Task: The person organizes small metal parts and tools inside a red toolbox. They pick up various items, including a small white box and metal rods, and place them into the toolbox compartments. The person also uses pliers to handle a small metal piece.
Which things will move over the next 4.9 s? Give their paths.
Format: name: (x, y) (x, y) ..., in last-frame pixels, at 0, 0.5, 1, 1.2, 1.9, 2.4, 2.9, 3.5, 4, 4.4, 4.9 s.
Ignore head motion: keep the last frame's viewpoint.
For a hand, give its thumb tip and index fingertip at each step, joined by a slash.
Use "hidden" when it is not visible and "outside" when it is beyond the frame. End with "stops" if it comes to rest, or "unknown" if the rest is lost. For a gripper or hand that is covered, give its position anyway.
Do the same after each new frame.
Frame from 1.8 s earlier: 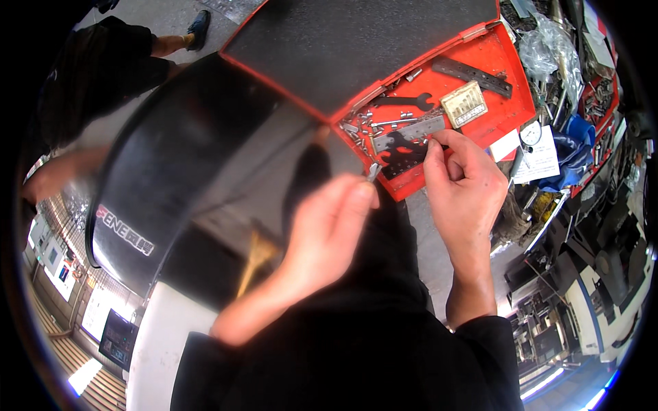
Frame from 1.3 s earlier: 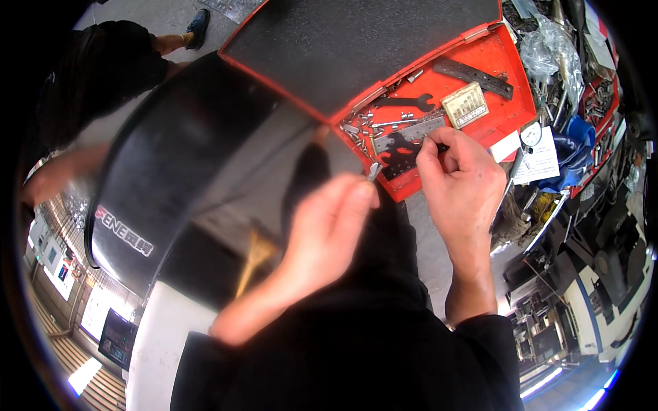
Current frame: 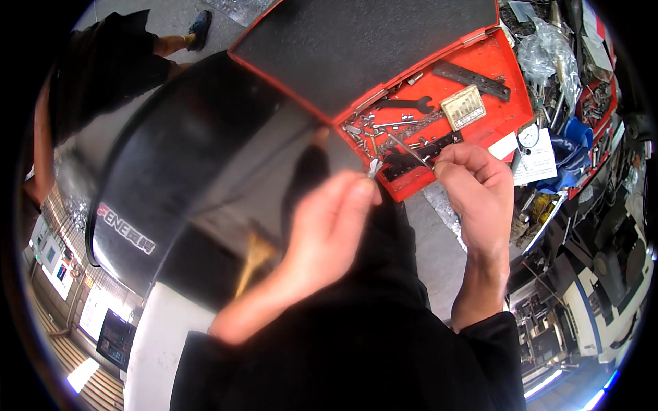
silver perforated metal plate: (411, 152) (383, 183) (385, 183) (385, 183) (389, 181) (388, 178) (384, 172) (386, 169) (406, 143) (415, 134) (432, 121)
slim metal gauge rod: (374, 170) (350, 206) (341, 196) (343, 196) (349, 192) (346, 189) (342, 185) (345, 187) (357, 182) (329, 208) (328, 203)
small metal pin: hidden hidden (399, 206) (395, 206) (398, 204) (400, 203) (418, 188) (428, 182) (431, 177) (398, 163) (410, 145)
left hand: (367, 180)/(370, 201) (388, 199)/(385, 190) (386, 192)/(393, 182) (386, 192)/(392, 181) (391, 189)/(391, 186) (389, 185)/(391, 183) (386, 177)/(390, 180) (389, 178)/(383, 174) (388, 171)/(384, 170) (363, 188)/(361, 188) (362, 184)/(361, 184)
right hand: (439, 166)/(435, 164) (401, 201)/(401, 195) (403, 203)/(405, 200) (400, 204)/(404, 196) (400, 202)/(406, 200) (402, 205)/(406, 194) (422, 189)/(414, 178) (430, 186)/(427, 176) (432, 179)/(432, 173) (408, 172)/(408, 165) (421, 150)/(423, 142)

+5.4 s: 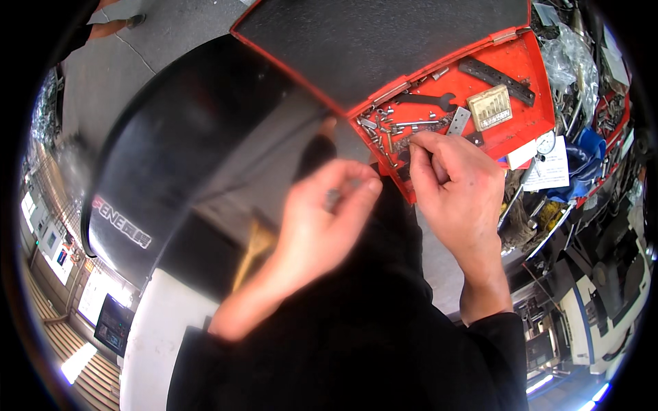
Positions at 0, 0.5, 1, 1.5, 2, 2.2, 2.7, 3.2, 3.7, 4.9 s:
silver perforated metal plate: (458, 124) (458, 124) (458, 124) (458, 124) (458, 124) (458, 124) (458, 124) (458, 124) (483, 199) (518, 345)
slim metal gauge rod: (333, 199) (335, 199) (334, 198) (334, 197) (327, 200) (323, 196) (349, 201) (360, 182) (388, 196) (405, 264)
small metal pin: (407, 142) hidden hidden hidden hidden hidden hidden hidden hidden (500, 269)
left hand: (371, 183)/(369, 182) (373, 183)/(370, 181) (371, 183)/(369, 180) (371, 183)/(369, 178) (368, 191)/(368, 186) (371, 200)/(368, 193) (338, 188)/(351, 216) (357, 186)/(373, 201) (423, 205)/(417, 196) (428, 202)/(452, 213)
right hand: (421, 150)/(421, 141) (420, 145)/(418, 135) (421, 151)/(417, 135) (406, 157)/(402, 140) (398, 153)/(396, 143) (402, 152)/(407, 154) (404, 148)/(412, 148) (430, 152)/(438, 146) (439, 227)/(455, 229) (500, 278)/(507, 265)

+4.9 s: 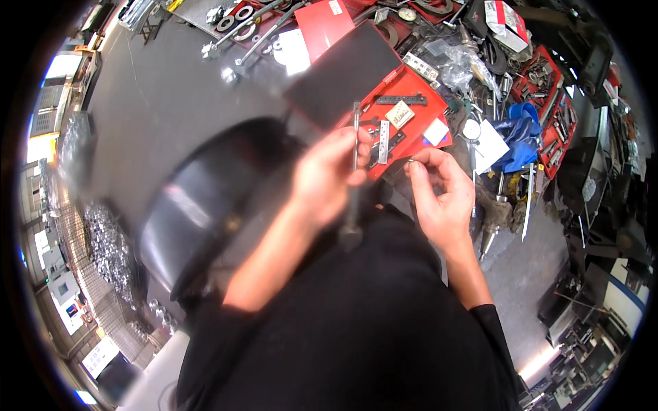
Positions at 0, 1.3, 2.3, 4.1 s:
slim metal gauge rod: (355, 170) (394, 151) (400, 159) (433, 209)
small metal pin: (410, 160) (412, 139) (416, 154) hidden
steel caliper: (529, 197) (529, 197) (529, 197) (524, 179)
left hand: (346, 128)/(362, 136) (382, 168)/(392, 153) (389, 179)/(396, 165) (434, 213)/(436, 203)
right hand: (413, 164)/(415, 159) (412, 140)/(418, 134) (418, 161)/(428, 153) (520, 195)/(527, 193)

